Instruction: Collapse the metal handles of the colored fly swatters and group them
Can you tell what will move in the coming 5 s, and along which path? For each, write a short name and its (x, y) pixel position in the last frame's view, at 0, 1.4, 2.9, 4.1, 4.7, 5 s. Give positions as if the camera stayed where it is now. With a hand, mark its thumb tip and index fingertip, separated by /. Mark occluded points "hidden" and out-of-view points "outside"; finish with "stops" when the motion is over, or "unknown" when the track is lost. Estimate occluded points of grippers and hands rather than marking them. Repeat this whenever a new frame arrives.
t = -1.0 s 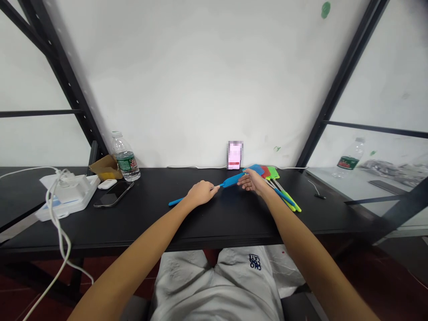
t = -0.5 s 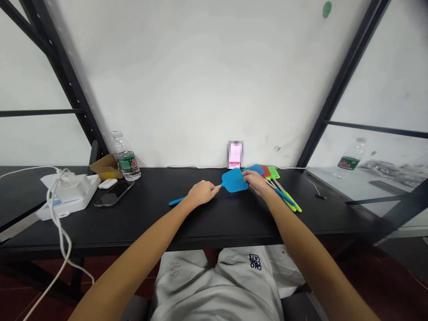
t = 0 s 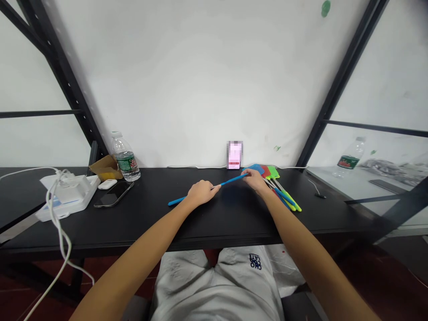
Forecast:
telescopic metal rod: (217, 185) (214, 185) (229, 177) (239, 178) (229, 175) (228, 175)
blue handle grip: (176, 202) (175, 202) (213, 185) stops
left hand: (221, 186)/(211, 196) (220, 184)/(209, 195) (221, 183)/(215, 191) (216, 188)/(214, 186) (211, 191)/(206, 189) (207, 189)/(206, 190)
right hand: (244, 179)/(242, 177) (245, 179)/(245, 179) (240, 164)/(242, 175) (237, 169)/(240, 178) (229, 184)/(235, 190) (229, 185)/(236, 190)

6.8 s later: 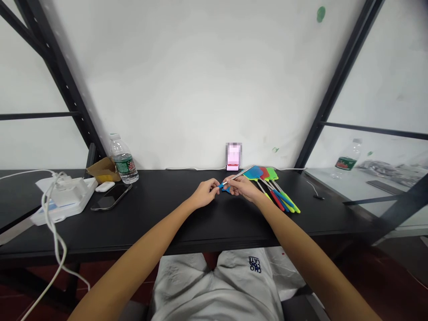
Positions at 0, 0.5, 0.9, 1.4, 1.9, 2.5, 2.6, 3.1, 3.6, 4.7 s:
blue fly swatter head: (227, 188) (227, 188) (227, 188) (231, 186) (225, 189) (225, 184) (232, 180) (236, 176) (242, 172) (237, 175)
telescopic metal rod: (237, 175) (228, 180) (225, 181) (221, 177) (224, 187) (224, 183) (223, 180) (219, 178) (222, 182) (220, 183)
blue handle grip: (220, 187) (212, 188) (211, 189) (210, 186) (212, 191) (211, 189) (209, 187) hidden hidden hidden
left hand: (218, 188)/(220, 189) (218, 187)/(215, 190) (217, 188)/(214, 192) (214, 186)/(213, 189) (217, 194)/(214, 192) (215, 191)/(213, 190) (216, 188)/(211, 189) (214, 184)/(210, 191) (217, 186)/(210, 196) (216, 186)/(207, 195)
right hand: (227, 180)/(225, 182) (237, 170)/(239, 172) (230, 178)/(230, 175) (234, 182)/(244, 184) (225, 193)/(235, 187) (232, 181)/(234, 184) (240, 175)/(239, 178) unknown

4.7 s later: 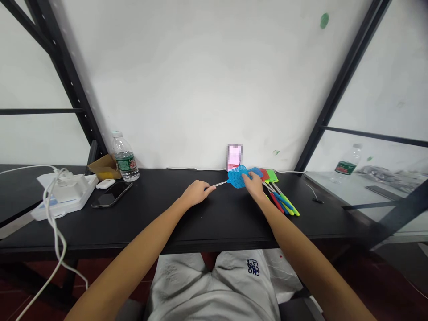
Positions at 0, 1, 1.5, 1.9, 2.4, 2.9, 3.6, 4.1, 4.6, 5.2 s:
blue fly swatter head: (237, 177) (200, 166) (196, 166) (190, 170) (177, 172) stops
telescopic metal rod: (220, 184) (195, 177) (190, 176) hidden hidden hidden (168, 184) stops
blue fly swatter: (255, 171) (253, 174) (254, 172) (252, 162) (233, 154) (221, 178) (261, 173) (256, 173) (260, 170) (256, 167)
blue handle grip: hidden hidden hidden hidden hidden (279, 205) (215, 182) (215, 189) (209, 188) (202, 189)
left hand: (217, 187)/(207, 195) (194, 182)/(191, 183) (188, 184)/(186, 183) (187, 185)/(184, 183) (180, 184)/(173, 182) (185, 178)/(181, 174) (209, 188)/(207, 181) (218, 192)/(217, 192) (214, 189)/(213, 190) (208, 185)/(205, 186)
right hand: (244, 171)/(246, 178) (261, 183)/(266, 180) (263, 184)/(265, 182) (263, 174)/(263, 173) (249, 171)/(246, 168) (229, 179)/(227, 177) (241, 171)/(238, 177) (233, 176)/(235, 184) (239, 171)/(243, 179) (242, 169)/(240, 178)

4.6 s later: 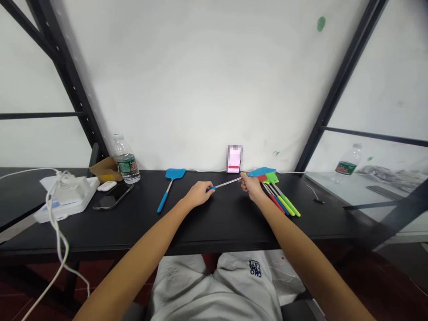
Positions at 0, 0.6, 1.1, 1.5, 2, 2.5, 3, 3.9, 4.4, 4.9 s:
blue fly swatter: (260, 171) (256, 168) (233, 178) (233, 182) (232, 183) (234, 185) (234, 184) stops
blue handle grip: (210, 189) (203, 191) (194, 193) stops
left hand: (214, 191)/(214, 191) (208, 187)/(206, 187) (230, 198)/(227, 201) (223, 195)/(220, 201) (221, 195)/(217, 201) (224, 196)/(217, 204) (224, 195)/(217, 203) (224, 194)/(216, 203) (224, 191)/(217, 202) (224, 190)/(216, 202)
right hand: (239, 172)/(243, 180) (242, 170)/(240, 180) (226, 180)/(225, 194) (239, 175)/(242, 180) (241, 181)/(240, 179) unknown

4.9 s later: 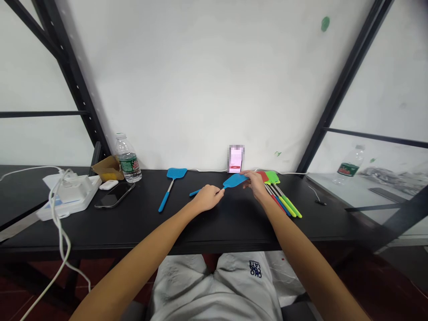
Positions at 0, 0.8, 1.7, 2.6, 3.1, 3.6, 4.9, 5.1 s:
blue fly swatter: (234, 181) (237, 180) hidden (239, 183) (237, 183) (235, 183) (230, 173) (237, 177)

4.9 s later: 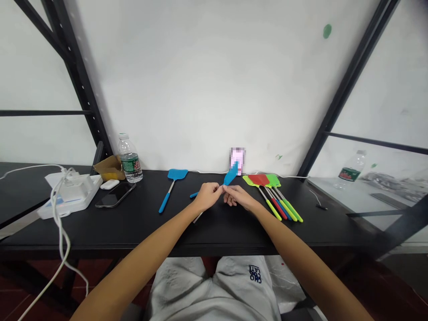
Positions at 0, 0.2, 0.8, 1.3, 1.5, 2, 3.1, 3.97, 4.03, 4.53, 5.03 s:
blue fly swatter: (231, 175) (238, 180) (264, 172) (264, 172) (266, 172) (271, 173) (238, 180) (261, 172) (262, 172) (267, 170) (262, 183)
blue handle grip: (195, 195) (195, 195) (206, 190) (212, 192) (213, 192) (218, 189) (198, 220) hidden hidden hidden (186, 183)
left hand: (224, 186)/(218, 196) (229, 189)/(225, 200) (208, 190)/(205, 187) (209, 193)/(210, 193) (210, 193)/(212, 193) (215, 190)/(218, 190) (228, 193)/(223, 200) (228, 195)/(222, 200) (226, 196)/(221, 199) (215, 188)/(213, 191) (208, 184)/(207, 188)
right hand: (224, 186)/(222, 195) (225, 184)/(217, 191) (249, 170)/(245, 180) (247, 169)/(245, 179) (248, 169)/(246, 179) (255, 170)/(251, 177) (224, 184)/(233, 192) (246, 174)/(253, 182) (248, 173)/(254, 181) (271, 170)/(269, 175) (269, 177)/(268, 181)

